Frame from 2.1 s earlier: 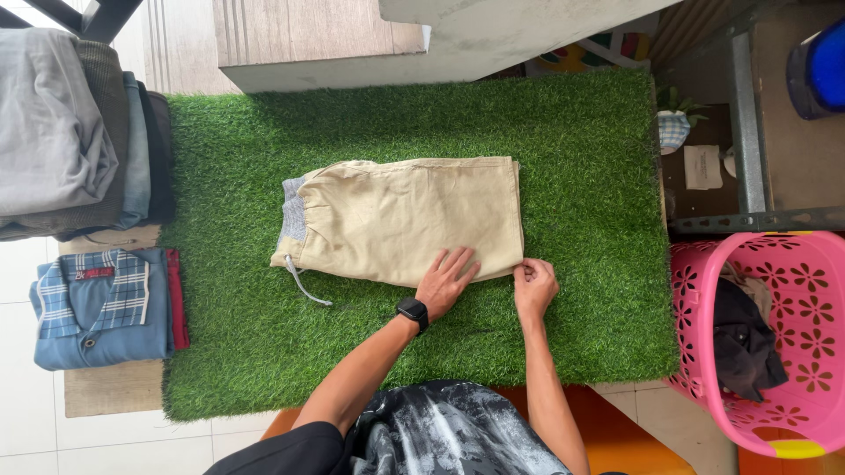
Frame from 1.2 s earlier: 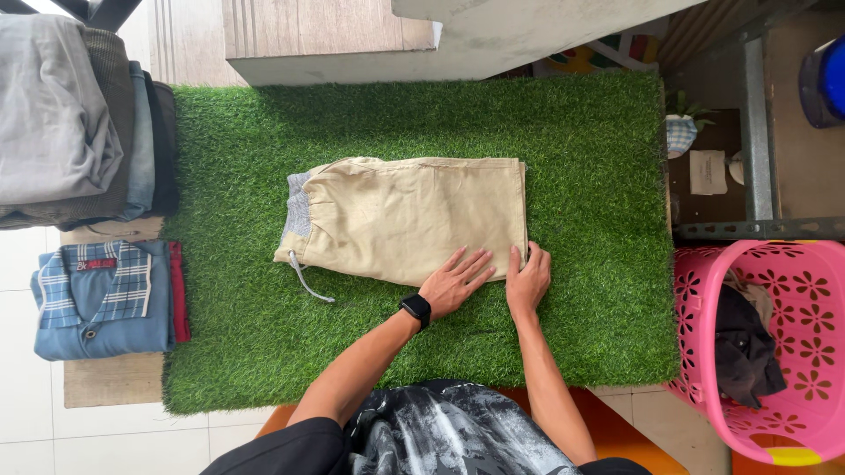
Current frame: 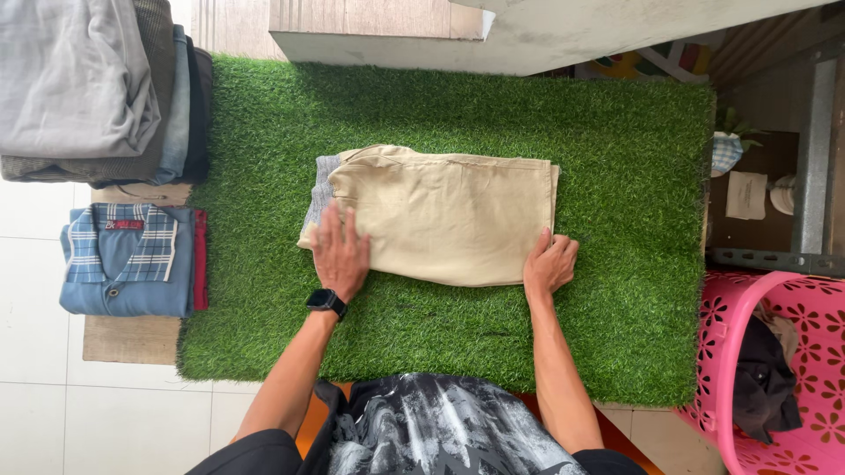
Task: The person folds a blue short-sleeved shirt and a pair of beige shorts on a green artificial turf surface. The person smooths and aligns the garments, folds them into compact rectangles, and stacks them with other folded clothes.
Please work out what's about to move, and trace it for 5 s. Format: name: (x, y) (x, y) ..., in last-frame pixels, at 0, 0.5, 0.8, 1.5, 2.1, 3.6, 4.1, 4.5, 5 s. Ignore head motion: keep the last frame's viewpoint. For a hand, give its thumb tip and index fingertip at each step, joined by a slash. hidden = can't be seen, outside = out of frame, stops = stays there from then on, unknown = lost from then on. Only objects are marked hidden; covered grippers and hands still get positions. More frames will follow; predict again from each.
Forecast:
beige shorts with grey waistband: (432, 216) (432, 217) (431, 219) (431, 222) (431, 224) (407, 217) (406, 215) (413, 214) (413, 215)
left hand: (370, 236)/(350, 208) (335, 235)/(304, 217) (323, 244)/(304, 224) (390, 218)/(367, 183) (500, 261)/(490, 218) (447, 180)/(453, 182) (444, 179)/(441, 190) (449, 183)/(450, 179) (448, 215)/(432, 192)
right hand: (546, 231)/(549, 245) (544, 230)/(547, 248) (546, 229)/(550, 245) (543, 237)/(549, 239) (540, 259)/(552, 242) (485, 279)/(476, 251) (470, 283)/(461, 257) (470, 283)/(460, 257) (467, 285)/(451, 258)

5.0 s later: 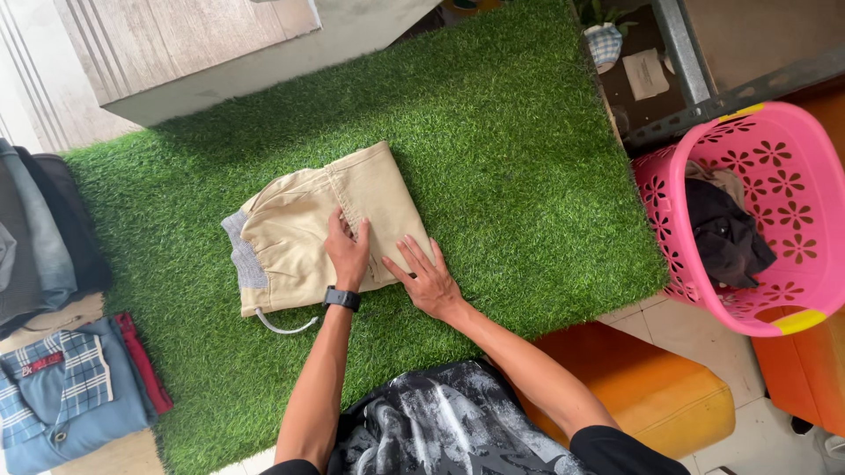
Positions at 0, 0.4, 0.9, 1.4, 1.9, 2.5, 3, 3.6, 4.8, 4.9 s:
beige shorts with grey waistband: (330, 231) (330, 231) (327, 234) (330, 238) (330, 240) (334, 240) (329, 243) (322, 246) (301, 258) (300, 257)
left hand: (365, 218)/(340, 202) (371, 243)/(350, 220) (374, 247)/(349, 221) (376, 248)/(354, 218) (389, 256)/(356, 221) (402, 258)/(372, 224) (385, 237)/(356, 210) (377, 249)/(366, 228) (332, 286)/(341, 270) (339, 288)/(338, 271)
right hand: (413, 275)/(384, 258) (404, 282)/(390, 260) (397, 216)/(413, 188) (373, 161)/(375, 137) (380, 151)/(387, 150) (390, 148)/(394, 147) (403, 196)/(420, 172) (400, 236)/(407, 203) (329, 249)/(324, 229) (322, 236)/(317, 205)

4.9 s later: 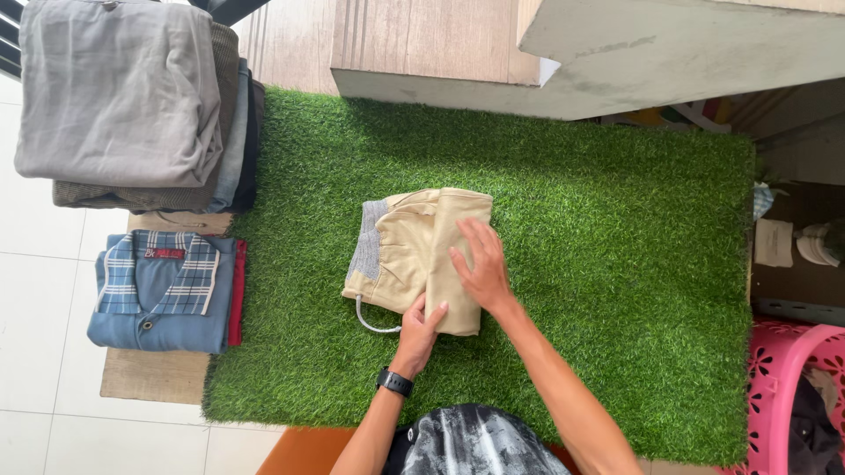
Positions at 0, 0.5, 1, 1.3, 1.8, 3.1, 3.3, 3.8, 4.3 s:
beige shorts with grey waistband: (422, 260) (420, 262) (415, 262) (419, 263) (421, 262) (410, 256) (407, 258) (402, 259) (396, 257)
left hand: (445, 304)/(445, 287) (430, 308)/(429, 307) (421, 310)/(419, 308) (423, 312)/(407, 318) (456, 288)/(437, 252) (414, 243)/(417, 229) (403, 241)/(403, 227) (381, 244)/(377, 224) (374, 240)/(370, 223)
right hand: (452, 252)/(461, 223) (419, 243)/(428, 199) (436, 199)/(439, 186) (437, 202)/(445, 180) (466, 268)/(482, 250) (392, 284)/(408, 253) (378, 298)/(393, 272) (366, 306)/(384, 268) (384, 302)/(422, 276)

